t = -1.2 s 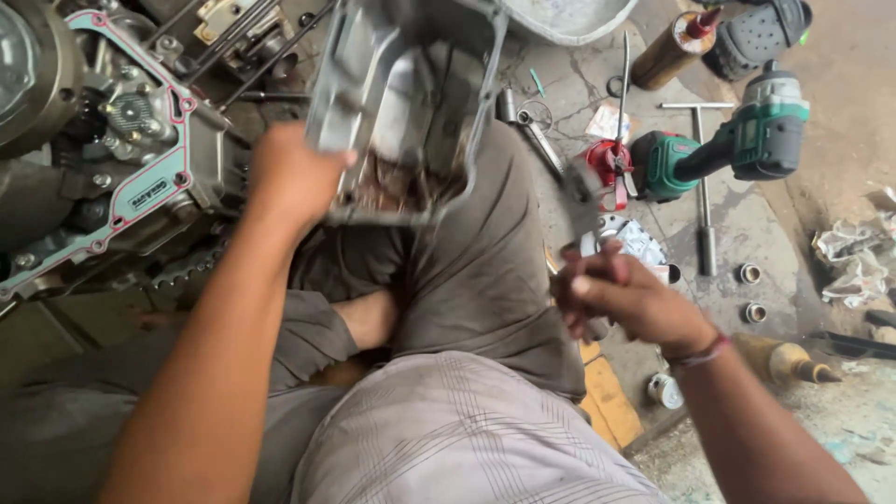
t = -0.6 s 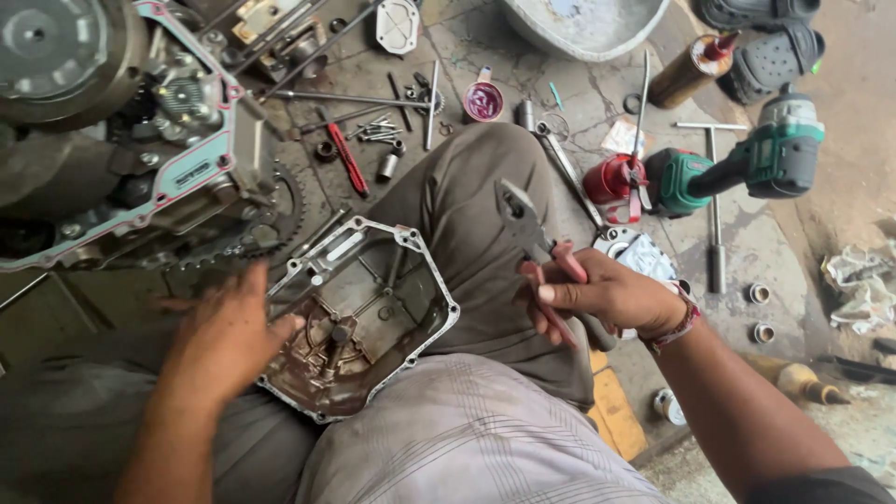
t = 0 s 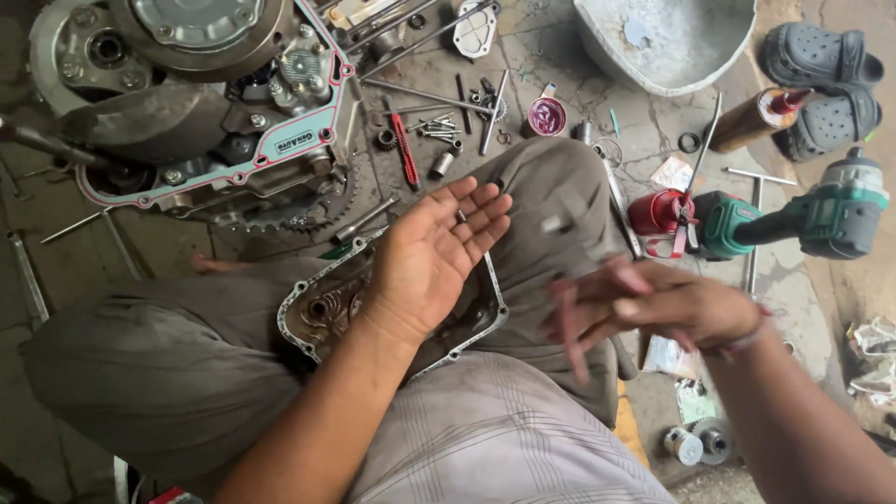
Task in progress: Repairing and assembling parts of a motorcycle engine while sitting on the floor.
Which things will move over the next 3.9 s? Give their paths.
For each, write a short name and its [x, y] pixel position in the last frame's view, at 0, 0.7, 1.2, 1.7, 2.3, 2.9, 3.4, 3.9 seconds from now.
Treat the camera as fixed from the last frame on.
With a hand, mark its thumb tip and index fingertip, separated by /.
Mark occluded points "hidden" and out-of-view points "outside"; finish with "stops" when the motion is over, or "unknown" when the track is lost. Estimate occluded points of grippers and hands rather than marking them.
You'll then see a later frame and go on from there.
left hand: [443, 194]/[472, 184] [76, 286]/[108, 257] outside [58, 11]/outside [72, 26]/[70, 6] [62, 22]/[70, 11] [65, 11]/[73, 11] [61, 14]/[69, 3]
right hand: [621, 311]/[555, 299] [621, 260]/[630, 261] [521, 168]/[532, 149] [444, 179]/[448, 145] [450, 182]/[454, 151] [447, 180]/[449, 151] [446, 182]/[449, 155] [448, 185]/[454, 157]

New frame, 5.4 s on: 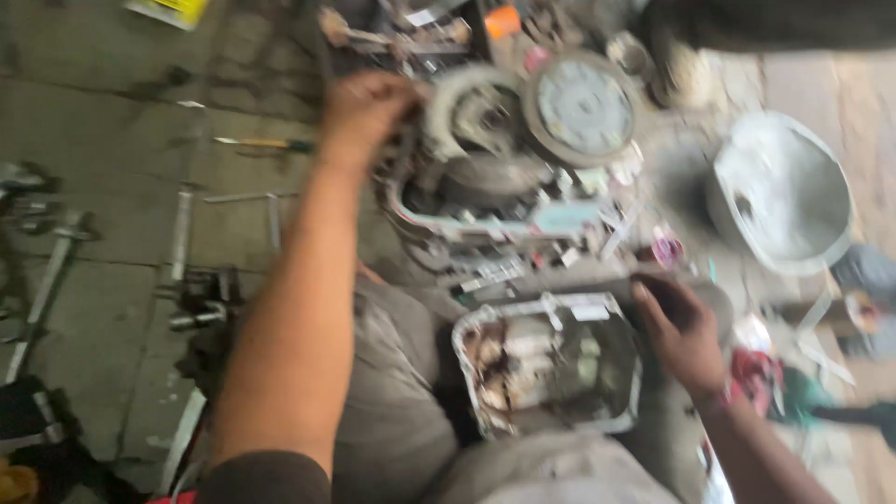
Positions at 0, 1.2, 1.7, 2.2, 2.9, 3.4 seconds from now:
metal engine clutch cover: [547, 367] [595, 346] [620, 343] [580, 343] [556, 350] [551, 355]
left hand: [417, 90]/[417, 90] [481, 390]/[465, 345] [512, 342]/[526, 319] [520, 326]/[520, 306] [496, 324]/[495, 336] [497, 340]/[471, 354]
right hand: [638, 292]/[637, 278] [663, 307]/[656, 287] [686, 304]/[674, 280] [638, 302]/[629, 287] [617, 308]/[615, 302] [695, 264]/[695, 233]

